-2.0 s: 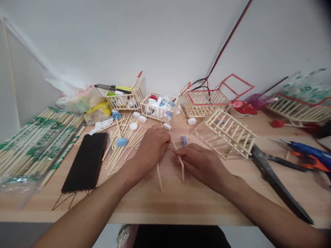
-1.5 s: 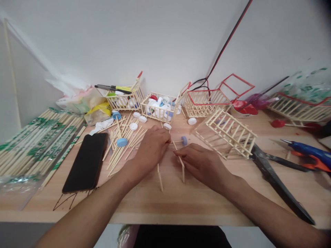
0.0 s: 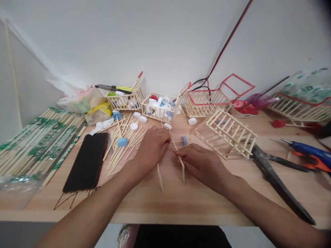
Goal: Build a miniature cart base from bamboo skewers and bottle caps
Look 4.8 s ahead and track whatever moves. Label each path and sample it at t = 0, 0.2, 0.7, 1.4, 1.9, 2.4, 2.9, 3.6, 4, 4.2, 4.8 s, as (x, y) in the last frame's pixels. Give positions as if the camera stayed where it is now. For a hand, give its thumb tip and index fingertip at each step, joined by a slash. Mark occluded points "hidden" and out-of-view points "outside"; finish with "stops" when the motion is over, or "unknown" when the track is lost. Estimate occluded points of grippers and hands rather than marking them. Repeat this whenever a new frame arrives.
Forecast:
right hand: (183, 159)/(176, 156) (183, 160)/(175, 156) (183, 160)/(176, 156) (184, 159)/(175, 156) (183, 159)/(176, 155) (183, 159)/(176, 155) (183, 158)/(174, 153) (183, 159)/(173, 154) (184, 153)/(176, 148) (185, 150)/(183, 152) (180, 150)/(179, 165)

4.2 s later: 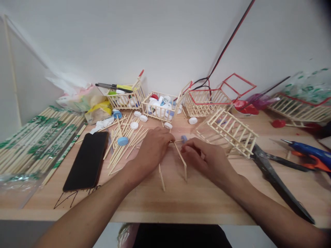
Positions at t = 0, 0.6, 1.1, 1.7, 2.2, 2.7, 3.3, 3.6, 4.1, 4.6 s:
right hand: (186, 149)/(184, 151) (181, 149)/(180, 164) (178, 153)/(184, 164) (177, 156)/(183, 166) (176, 155)/(182, 166) (177, 157)/(180, 165) (175, 155)/(183, 166) (174, 156)/(178, 164) (175, 156)/(180, 166) (177, 159)/(181, 168)

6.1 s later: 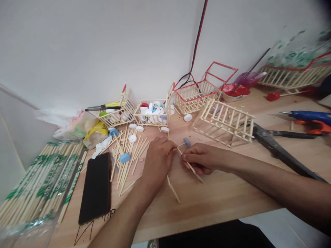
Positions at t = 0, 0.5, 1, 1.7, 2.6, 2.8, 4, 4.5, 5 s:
skewer axle with blue bottle cap wheels: (180, 145) (174, 150) (174, 150) (174, 150) (174, 150) (174, 150) (177, 148) stops
left hand: (173, 149)/(178, 150) (162, 140)/(167, 135) (159, 140)/(163, 140) (163, 145)/(162, 148) (167, 147)/(169, 150) (166, 147)/(168, 150) (172, 150)/(172, 153) stops

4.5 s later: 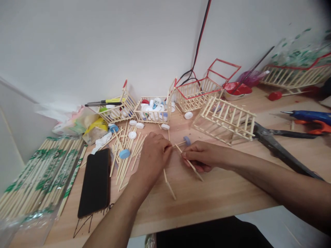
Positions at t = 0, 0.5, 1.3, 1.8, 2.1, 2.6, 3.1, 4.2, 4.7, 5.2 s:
left hand: (171, 147)/(171, 150) (170, 147)/(171, 150) (170, 147)/(174, 142) (172, 147)/(177, 148) (171, 147)/(177, 145) (170, 147)/(175, 145) (167, 142)/(168, 145) (169, 149)/(174, 146) (168, 145)/(175, 142) (155, 145)/(160, 145)

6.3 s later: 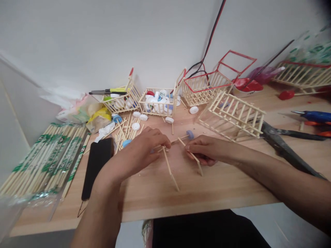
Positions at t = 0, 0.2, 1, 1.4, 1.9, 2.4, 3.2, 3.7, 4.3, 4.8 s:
skewer axle with blue bottle cap wheels: (174, 141) (172, 142) (174, 146) (174, 146) (179, 144) (181, 141) (182, 137) (182, 137) (178, 135) (176, 134)
bent bamboo stick: (193, 156) (193, 156) (193, 157) (194, 157) (195, 156) (195, 155) (197, 152) (198, 151) (195, 146) (192, 144)
bent bamboo stick: (170, 169) (170, 170) (180, 172) (180, 172) (186, 173) (185, 170) stops
left hand: (162, 150)/(172, 150) (160, 149)/(165, 148) (176, 178)/(178, 173) (160, 161)/(163, 153) (184, 167)/(187, 169) (174, 147)/(183, 144) (177, 141)/(181, 136) (177, 142)/(182, 140) (174, 140)/(179, 140) (173, 139)/(176, 139)
right hand: (183, 152)/(193, 160) (183, 151)/(194, 160) (186, 152)/(194, 160) (185, 152)/(195, 159) (185, 151)/(194, 159) (185, 149)/(195, 159) (187, 149)/(198, 157) (189, 148)/(201, 156) (189, 137)/(198, 145) (192, 155)/(194, 145)

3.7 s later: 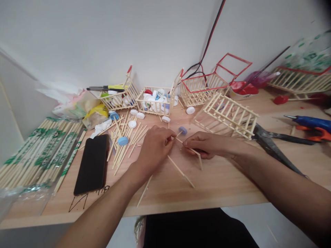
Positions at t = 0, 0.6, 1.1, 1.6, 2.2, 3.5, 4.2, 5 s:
skewer axle with blue bottle cap wheels: (177, 136) (174, 135) (171, 133) (167, 132) stops
bent bamboo stick: (192, 150) (189, 145) (186, 143) (175, 138) (182, 141) stops
bent bamboo stick: (181, 171) (181, 171) (181, 171) (181, 171) (177, 160) (177, 150) (176, 152) (176, 153)
left hand: (172, 141)/(177, 139) (169, 139)/(174, 139) (168, 138)/(171, 138) (163, 137)/(166, 137) stops
right hand: (183, 147)/(194, 155) (183, 136)/(192, 144) (185, 154)/(189, 144) (180, 167)/(177, 145) (180, 162)/(176, 134) (183, 151)/(188, 151) (187, 144)/(185, 152) (188, 143)/(192, 154)

